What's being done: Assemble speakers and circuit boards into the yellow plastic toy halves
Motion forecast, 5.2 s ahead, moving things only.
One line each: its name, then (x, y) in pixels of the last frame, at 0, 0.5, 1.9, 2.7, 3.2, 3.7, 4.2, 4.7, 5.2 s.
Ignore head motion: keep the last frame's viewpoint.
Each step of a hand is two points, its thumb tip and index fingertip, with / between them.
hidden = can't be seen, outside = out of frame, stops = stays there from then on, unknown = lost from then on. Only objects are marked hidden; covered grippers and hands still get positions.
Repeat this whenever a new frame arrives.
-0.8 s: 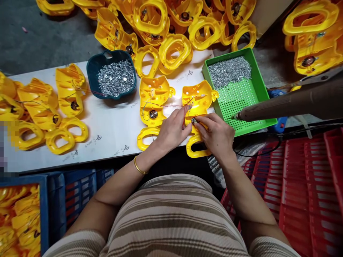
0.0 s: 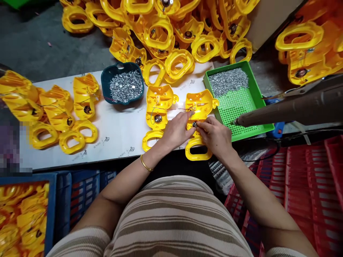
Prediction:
yellow plastic toy half: (199, 117) (194, 117) (196, 119) (198, 118) (198, 116) (189, 111) stops
yellow plastic toy half: (158, 114) (158, 114) (158, 114) (158, 114) (158, 114) (158, 114) (158, 110) (156, 110) (151, 110)
left hand: (194, 128)/(194, 112) (190, 117)/(195, 121) (197, 156)/(202, 153) (187, 154)/(185, 156) (194, 155)/(192, 155) (150, 107)/(152, 98) (155, 107)/(158, 99) (154, 105)/(157, 103) (148, 122)/(149, 117)
right hand: (197, 126)/(197, 124) (200, 130)/(195, 126) (204, 132)/(201, 131) (199, 134)/(200, 135) (207, 145)/(200, 132) (194, 128)/(188, 118) (181, 110)/(184, 112) (163, 119)/(165, 118) (158, 117)/(162, 107)

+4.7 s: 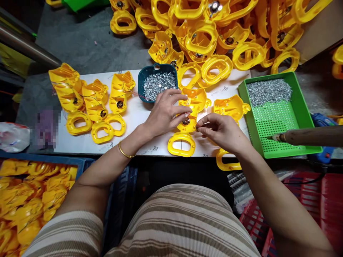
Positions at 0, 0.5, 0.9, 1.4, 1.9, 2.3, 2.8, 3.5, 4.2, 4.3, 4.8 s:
small round speaker: (186, 121) (186, 121) (186, 121) (186, 121) (186, 121) (186, 121) (186, 121) (184, 125) (185, 131) (184, 129) (186, 126)
left hand: (187, 112)/(189, 110) (179, 128)/(180, 123) (183, 135)/(181, 128) (179, 138)/(172, 121) (179, 140)/(176, 122) (180, 142)/(177, 124) (179, 137)/(182, 130) (180, 135)/(180, 136) (185, 126)/(179, 132) (184, 125)/(178, 132) (181, 130)/(178, 124)
right hand: (196, 128)/(197, 127) (193, 126)/(196, 115) (186, 130)/(189, 119) (188, 130)/(192, 111) (188, 128)/(183, 110) (190, 133)/(183, 121) (190, 150)/(180, 139) (189, 127)/(187, 125) (187, 131)/(187, 124) (186, 133)/(185, 124) (187, 128)/(189, 124)

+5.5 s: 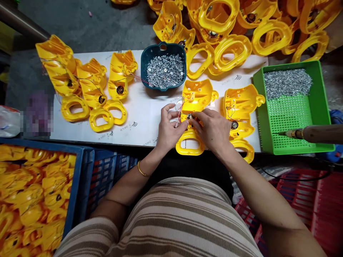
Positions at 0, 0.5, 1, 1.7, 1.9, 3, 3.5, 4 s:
yellow plastic toy half: (193, 111) (195, 111) (191, 118) (196, 119) (195, 121) (211, 129) (215, 129) (217, 129)
small round speaker: (190, 117) (190, 119) (188, 123) (203, 136) stops
electric screwdriver: (319, 134) (319, 134) (319, 134) (319, 134) (319, 134) (319, 134) (319, 134) outside
left hand: (188, 121)/(175, 104) (189, 121)/(183, 96) (185, 123)/(178, 108) (207, 119)/(204, 98) (200, 108)/(205, 95) (210, 119)/(211, 115) (212, 119)/(213, 115) (215, 118)/(214, 117)
right hand: (191, 118)/(193, 115) (196, 120)/(195, 121) (197, 126)/(192, 120) (204, 105)/(201, 105) (203, 104)/(201, 98) (233, 128)/(226, 115) unknown

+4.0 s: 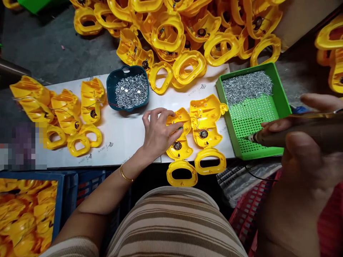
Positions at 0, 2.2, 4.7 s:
yellow plastic toy half: (207, 128) (207, 128) (216, 131)
yellow plastic toy half: (179, 140) (175, 140) (166, 137)
electric screwdriver: (303, 133) (234, 101) outside
left hand: (182, 127)/(182, 125) (183, 126)/(182, 126) (211, 121)/(221, 112)
right hand: (288, 135)/(321, 101) (188, 114)/(188, 93) unknown

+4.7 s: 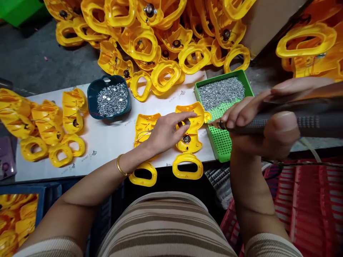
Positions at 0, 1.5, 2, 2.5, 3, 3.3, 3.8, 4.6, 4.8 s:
yellow plastic toy half: (190, 133) (177, 137) (178, 135) (176, 132) (174, 135) (172, 136) (175, 134) stops
electric screwdriver: (284, 119) (304, 170) (304, 170) (304, 170) (304, 170) (304, 170) (304, 170) (304, 170) (287, 158)
small circuit board with wires: hidden hidden hidden (187, 111) (189, 116) (189, 115) (186, 118) hidden hidden
left hand: (188, 124)/(196, 115) (188, 122)/(195, 119) (192, 125)/(192, 126) (189, 117)/(188, 108) (190, 117)/(187, 112) (191, 115)/(189, 113) (186, 119)/(188, 116) (188, 121)/(190, 120) (187, 120)/(190, 119)
right hand: (266, 92)/(265, 87) (194, 109)/(194, 115) (189, 116)/(185, 118) (191, 112)/(190, 113) (193, 114)/(193, 117) (193, 114)/(194, 118) (199, 110)/(196, 112) (248, 146)/(220, 119) (222, 165)/(215, 124)

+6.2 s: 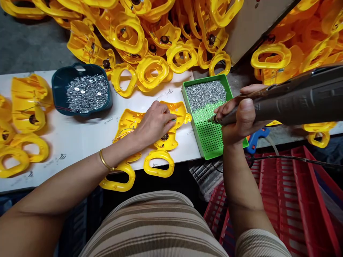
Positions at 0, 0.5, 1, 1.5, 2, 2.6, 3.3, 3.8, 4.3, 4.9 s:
yellow plastic toy half: (168, 134) (168, 133) (168, 132) (167, 133) (169, 133) (172, 130) (172, 125) stops
yellow plastic toy half: (126, 138) (126, 138) (126, 138) (126, 138) (126, 138) (126, 138) (142, 127) (139, 127) stops
electric screwdriver: (281, 104) (270, 107) (246, 100) (234, 93) (241, 89) (250, 85) (245, 102) (253, 156) (246, 155) (220, 155)
left hand: (175, 120)/(177, 120) (175, 120)/(177, 118) (175, 119)/(173, 121) (174, 118)/(173, 121) (174, 116)/(173, 119) (174, 115)/(174, 116) (159, 141)/(158, 113) (100, 94)/(98, 96) (116, 121)/(124, 110) (159, 149)/(164, 140)
right hand: (246, 93)/(239, 77) (253, 97)/(248, 76) (230, 82)/(223, 71) (193, 92)/(194, 79) unknown

